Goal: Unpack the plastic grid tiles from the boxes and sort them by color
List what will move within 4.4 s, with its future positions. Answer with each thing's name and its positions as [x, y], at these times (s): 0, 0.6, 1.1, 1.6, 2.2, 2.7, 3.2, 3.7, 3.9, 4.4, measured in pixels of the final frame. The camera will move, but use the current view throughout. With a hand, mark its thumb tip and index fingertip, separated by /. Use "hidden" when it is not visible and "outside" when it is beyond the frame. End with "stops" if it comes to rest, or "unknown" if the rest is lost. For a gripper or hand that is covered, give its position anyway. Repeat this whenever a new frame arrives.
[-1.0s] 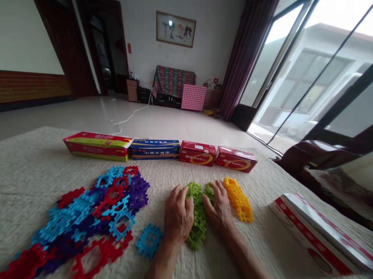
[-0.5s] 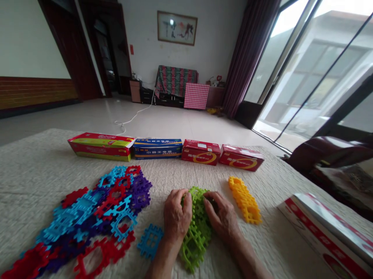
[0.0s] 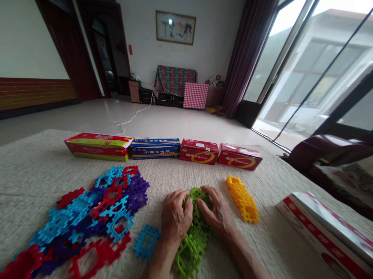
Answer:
green grid tile: hidden hidden hidden hidden hidden [199, 199] [197, 202] [204, 194] [203, 193] [205, 198]
right hand: [201, 200]/[201, 190] [204, 194]/[202, 189] [209, 187]/[207, 181] [202, 184]/[208, 177] [207, 185]/[209, 177] [208, 190]/[201, 186] [214, 213]/[199, 204] [211, 191]/[204, 186] [207, 192]/[203, 184] [209, 207]/[200, 195]

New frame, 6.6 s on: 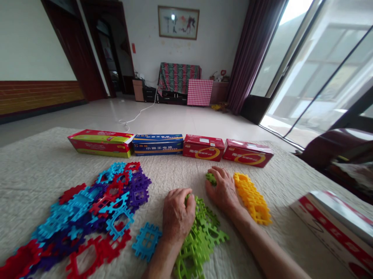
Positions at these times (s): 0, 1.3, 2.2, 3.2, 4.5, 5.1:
green grid tile: hidden [212, 202] [212, 199] hidden [202, 193] [205, 200]
left hand: [190, 195]/[193, 193] [192, 199]/[194, 192] [192, 200]/[194, 192] [192, 199]/[194, 193] [192, 196]/[195, 198] [194, 199]/[200, 198]
right hand: [209, 181]/[207, 172] [228, 217]/[217, 208] [222, 210]/[215, 198] [204, 214]/[198, 203] [208, 196]/[206, 187] [209, 198]/[202, 186]

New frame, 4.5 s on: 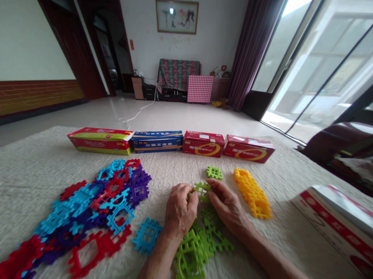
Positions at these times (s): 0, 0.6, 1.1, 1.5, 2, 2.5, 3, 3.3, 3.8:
green grid tile: [202, 188] [205, 196] [207, 199] [214, 175] [212, 173] [211, 172] [216, 172] stops
left hand: [192, 192]/[195, 194] [194, 195]/[200, 193] [193, 195]/[199, 194] [192, 195]/[198, 194] [193, 195]/[198, 194] [193, 195]/[198, 195] [179, 182]/[186, 179] stops
right hand: [208, 192]/[206, 182] [209, 193]/[202, 181] [207, 205]/[205, 188] [216, 182]/[213, 170] [211, 179]/[208, 163] [210, 176]/[210, 160] [202, 204]/[194, 187] [191, 211]/[185, 196] [193, 212]/[189, 195]

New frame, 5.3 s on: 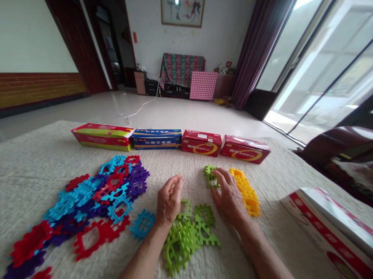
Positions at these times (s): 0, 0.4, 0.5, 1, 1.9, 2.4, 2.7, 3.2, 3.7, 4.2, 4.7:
green square frame tile: [184, 208] [184, 208] [183, 209] [202, 189] [212, 181] [211, 183] [211, 183] [210, 184] [210, 184] [210, 184] hidden
green grid tile: [205, 215] [205, 215] [205, 215] [205, 215] [205, 215] [205, 215] [205, 215] [205, 215] [201, 210] [203, 205] [210, 187]
left hand: [181, 179]/[183, 178] [174, 178]/[180, 178] [173, 177]/[180, 177] [175, 177]/[180, 177] [178, 178]/[181, 177] [176, 178]/[181, 177] [177, 179]/[182, 179] [177, 181]/[183, 180] stops
right hand: [217, 187]/[212, 172] [194, 206]/[189, 195] [187, 219]/[179, 202] [206, 197]/[200, 182] [215, 190]/[210, 174] [214, 191]/[208, 179] [213, 190]/[207, 179] [212, 195]/[205, 184] [209, 212]/[203, 211] [213, 215]/[205, 200] [217, 194]/[212, 182]

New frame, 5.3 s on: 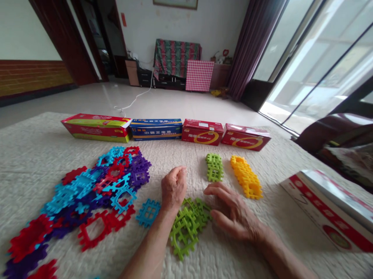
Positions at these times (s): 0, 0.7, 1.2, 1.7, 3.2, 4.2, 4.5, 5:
green lattice tile: [187, 224] [184, 226] [192, 217] [201, 200] [217, 179] [215, 172] hidden hidden
green round-hole tile: hidden hidden hidden hidden [194, 193] [213, 185] [219, 183] [219, 184]
left hand: [183, 169]/[187, 169] [178, 168]/[183, 167] [178, 168]/[184, 167] [200, 177]/[204, 180] [192, 169]/[194, 173] stops
right hand: [216, 212]/[205, 196] [205, 228]/[185, 212] [202, 208]/[193, 203] [208, 195]/[204, 197] [218, 186]/[216, 174] [223, 182]/[217, 179] [229, 180]/[221, 177] [222, 186]/[218, 177]

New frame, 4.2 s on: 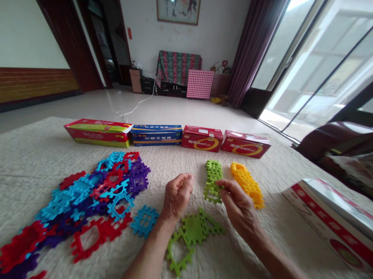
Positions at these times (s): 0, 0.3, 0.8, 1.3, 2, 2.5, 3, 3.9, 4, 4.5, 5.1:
green round-hole tile: [212, 192] [218, 191] [219, 191] [214, 184] [220, 191] [220, 191] hidden hidden hidden hidden hidden
solid green square tile: [194, 229] [194, 229] [194, 229] [194, 229] [194, 229] [191, 226] [209, 200] [221, 195] stops
green large-hole frame tile: [180, 252] [180, 252] [180, 252] [180, 252] [180, 252] [180, 252] [180, 252] [180, 252] [180, 252] [175, 250] [225, 201]
left hand: [192, 176]/[196, 181] [193, 177]/[196, 181] [193, 177]/[196, 179] [193, 177]/[197, 181] [179, 169]/[184, 170] [181, 169]/[184, 171] [182, 170]/[184, 171] [183, 171]/[185, 172] [182, 170]/[185, 171] [181, 171]/[185, 173] [186, 173]/[188, 174]
right hand: [222, 190]/[216, 186] [228, 187]/[221, 184] [222, 193]/[218, 184] [211, 198]/[204, 189] [205, 233]/[194, 218] [194, 243]/[183, 221] [216, 212]/[211, 194] [217, 230]/[203, 213] [212, 239]/[197, 219] [176, 274]/[172, 239] [222, 206]/[230, 191]

